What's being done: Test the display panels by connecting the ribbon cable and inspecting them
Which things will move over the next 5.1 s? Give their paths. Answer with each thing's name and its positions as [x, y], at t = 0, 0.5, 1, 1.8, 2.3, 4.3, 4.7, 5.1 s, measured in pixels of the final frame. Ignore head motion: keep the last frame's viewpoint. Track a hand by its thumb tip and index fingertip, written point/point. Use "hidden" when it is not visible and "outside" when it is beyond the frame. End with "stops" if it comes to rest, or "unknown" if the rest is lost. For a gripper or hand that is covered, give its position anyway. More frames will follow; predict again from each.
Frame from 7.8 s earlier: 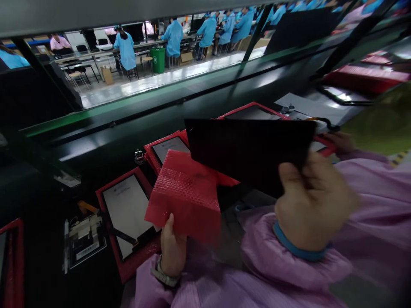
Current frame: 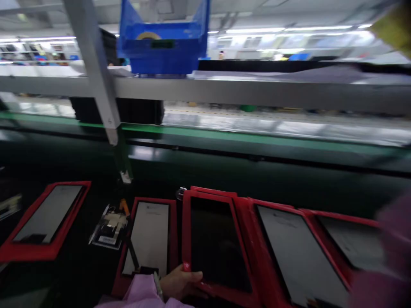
display panel with black front and silver back: [218, 244] [220, 235] stops
red bubble-wrap sleeve: [187, 244] [205, 274] [229, 285] stops
white and yellow sticker sheet: hidden [251, 224] [203, 278] [172, 293] [172, 255] [156, 235] [152, 234] [130, 249]
left hand: [205, 272]/[210, 275] [206, 273]/[207, 276] [177, 264]/[183, 261] [155, 280]/[159, 270] [161, 251]/[163, 249] [140, 219]/[143, 214] [138, 220]/[143, 214] [115, 233]/[124, 225]

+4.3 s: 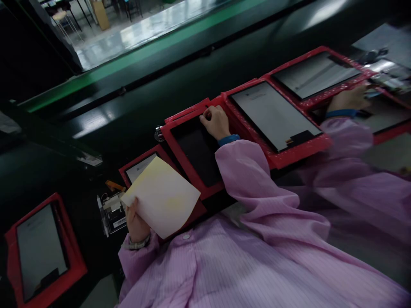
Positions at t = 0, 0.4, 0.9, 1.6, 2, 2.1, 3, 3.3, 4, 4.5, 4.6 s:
white and yellow sticker sheet: [161, 197] [159, 198] [154, 220] [143, 217] [127, 221] [126, 221] [93, 229] stops
blue pen: hidden hidden hidden hidden hidden hidden hidden hidden [176, 206] [192, 198] [195, 192]
blue pen cap: hidden hidden hidden hidden hidden hidden hidden hidden [181, 218] [182, 205] [182, 204]
left hand: [136, 196]/[136, 188] [135, 199]/[136, 188] [121, 231]/[125, 214] [134, 249]/[125, 236] unknown
right hand: [202, 118]/[204, 116] [211, 117]/[210, 113] [160, 201]/[155, 188] [154, 206]/[153, 197] [151, 197]/[147, 195] [152, 196]/[148, 194] [162, 182]/[155, 176] [171, 168]/[164, 157] [176, 186]/[171, 192] [187, 202]/[180, 203] [191, 196]/[185, 200]

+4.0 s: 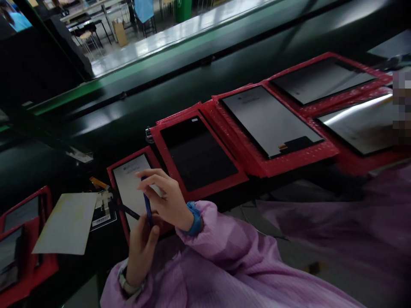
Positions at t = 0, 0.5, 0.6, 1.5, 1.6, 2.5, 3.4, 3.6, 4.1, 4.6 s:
blue pen: [148, 206] [165, 199] [170, 194] [187, 203] [192, 208] [241, 153] [217, 98] stops
blue pen cap: [150, 220] [153, 205] [154, 205] [181, 178] [180, 183] [170, 223] [179, 218] stops
left hand: [155, 223]/[154, 216] [145, 217]/[155, 222] [150, 213]/[152, 210] [164, 213]/[157, 198] [169, 211]/[166, 202] [164, 217]/[168, 234] [179, 220]/[181, 218] stops
right hand: [145, 185]/[138, 189] [157, 203]/[152, 204] [160, 196]/[158, 201] [171, 201]/[177, 202] [173, 201]/[173, 208] [226, 156]/[204, 186] [199, 105]/[203, 108] [200, 106]/[204, 109] stops

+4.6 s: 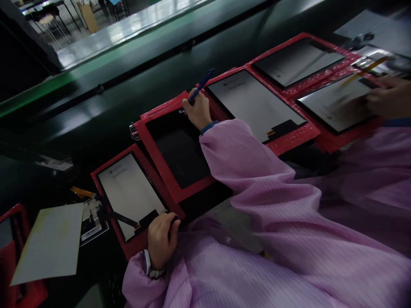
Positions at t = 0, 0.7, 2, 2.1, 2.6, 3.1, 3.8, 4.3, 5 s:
blue pen: [199, 88] [201, 87] [203, 87] [203, 87] [203, 87] [202, 87] [209, 158] [188, 196] [187, 218]
blue pen cap: [176, 218] [176, 219] [176, 218] [176, 218] [176, 218] [176, 218] [168, 217] [164, 223] [164, 228]
left hand: [176, 221]/[177, 218] [175, 220]/[177, 218] [176, 220]/[178, 218] [176, 220]/[178, 218] [177, 220]/[178, 217] [176, 220]/[178, 218] [167, 219]/[173, 212] [160, 227]/[173, 227] [160, 234]/[171, 232]
right hand: [183, 99]/[189, 103] [184, 98]/[191, 102] [186, 98]/[192, 101] [187, 98]/[192, 100] [187, 98]/[193, 101] [187, 98]/[193, 100] [177, 159]/[177, 169] [170, 191]/[180, 206] [159, 215]/[170, 225]

